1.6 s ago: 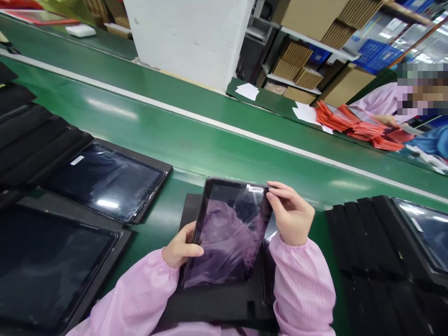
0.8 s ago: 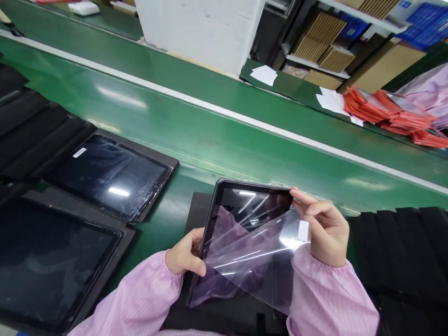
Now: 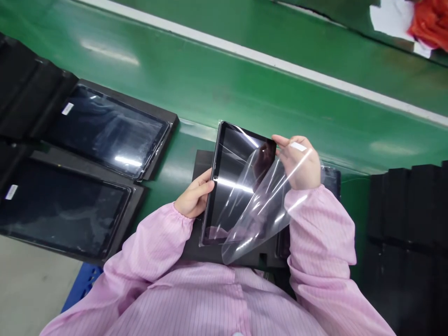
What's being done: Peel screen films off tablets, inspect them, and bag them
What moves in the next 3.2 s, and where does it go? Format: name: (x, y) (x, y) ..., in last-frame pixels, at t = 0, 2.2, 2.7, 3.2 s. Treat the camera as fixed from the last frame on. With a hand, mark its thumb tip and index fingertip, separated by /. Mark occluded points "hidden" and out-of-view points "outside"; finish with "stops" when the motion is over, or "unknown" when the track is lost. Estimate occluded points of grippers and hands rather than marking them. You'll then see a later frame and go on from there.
clear screen film with label: (266, 205) (184, 210) (192, 216) (234, 216)
left hand: (219, 182)/(227, 171) (216, 205)/(220, 171) unknown
right hand: (286, 140)/(291, 145) (172, 279)/(150, 253) (176, 272)/(165, 242) (250, 226)/(276, 217)

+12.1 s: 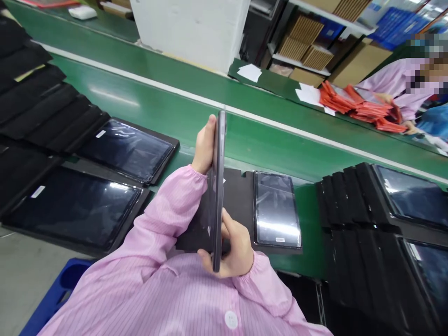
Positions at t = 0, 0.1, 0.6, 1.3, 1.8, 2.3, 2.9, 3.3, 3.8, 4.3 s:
gray tablet with black screen: (218, 191) (219, 189) (218, 180) (220, 179) (222, 178) (226, 197) (229, 218) (235, 223) (236, 231) (241, 231)
right hand: (204, 249)/(221, 206) (201, 253)/(221, 203) (203, 250)/(221, 192) (225, 226)/(223, 191) (229, 225)/(227, 191) (234, 196)/(235, 157) (242, 205)/(246, 146) (250, 201)/(252, 152) (242, 217)/(254, 164) (232, 214)/(255, 162)

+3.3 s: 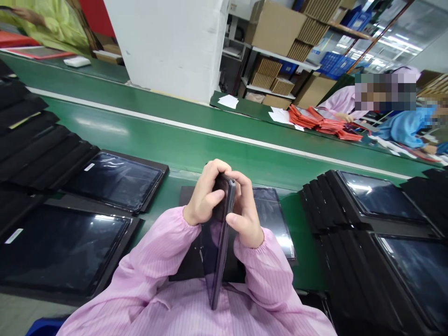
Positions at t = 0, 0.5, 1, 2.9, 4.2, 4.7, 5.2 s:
gray tablet with black screen: (217, 238) (217, 244) (223, 244) (210, 221) (202, 203) (205, 213) (209, 211)
clear back film: hidden hidden hidden (210, 221) (202, 203) (205, 213) (167, 221)
right hand: (227, 216)/(226, 174) (222, 231)/(227, 185) (217, 231)/(229, 182) (236, 226)/(237, 227) (239, 214)/(241, 208) (231, 215)/(229, 216) (181, 271)/(185, 276)

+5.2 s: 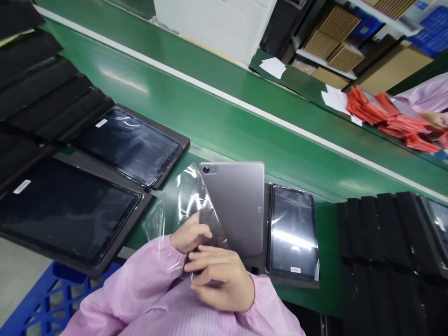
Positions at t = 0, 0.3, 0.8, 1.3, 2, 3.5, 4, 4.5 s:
gray tablet with black screen: (233, 211) (235, 211) (229, 213) (224, 215) (232, 233) (221, 223) (346, 241) outside
clear screen film with label: hidden hidden hidden hidden (232, 233) (221, 223) (346, 241) outside
clear back film: (183, 215) (175, 272) (168, 234) (223, 212) hidden hidden hidden hidden
black foam tray: (266, 233) (266, 233) (266, 233) (266, 233) (266, 233) (250, 242) (366, 278) outside
film-covered black tablet: (293, 231) (293, 231) (293, 231) (293, 231) (293, 231) (277, 254) (388, 311) outside
right hand: (193, 285)/(197, 292) (198, 331)/(213, 322) (202, 286)/(211, 291) (273, 227)/(271, 217) (287, 299)/(272, 273) (303, 270)/(295, 253) unknown

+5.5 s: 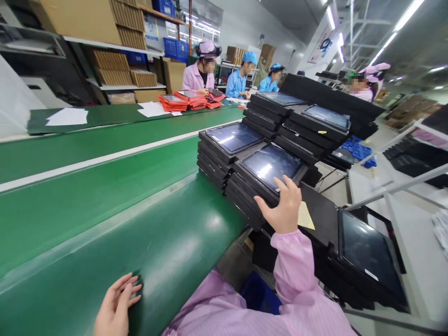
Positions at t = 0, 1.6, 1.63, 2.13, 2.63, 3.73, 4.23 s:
black foam tray: hidden outside outside outside (122, 279) (113, 274) (113, 274)
film-covered black tablet: hidden hidden hidden outside (61, 331) (55, 329) (55, 329)
film-covered black tablet: hidden outside outside (50, 284) (152, 247) (147, 239) (147, 239)
right hand: (261, 192)/(276, 179) outside outside (122, 257)/(124, 239) (198, 244)/(203, 228) (130, 302)/(123, 314) (117, 291)/(109, 296)

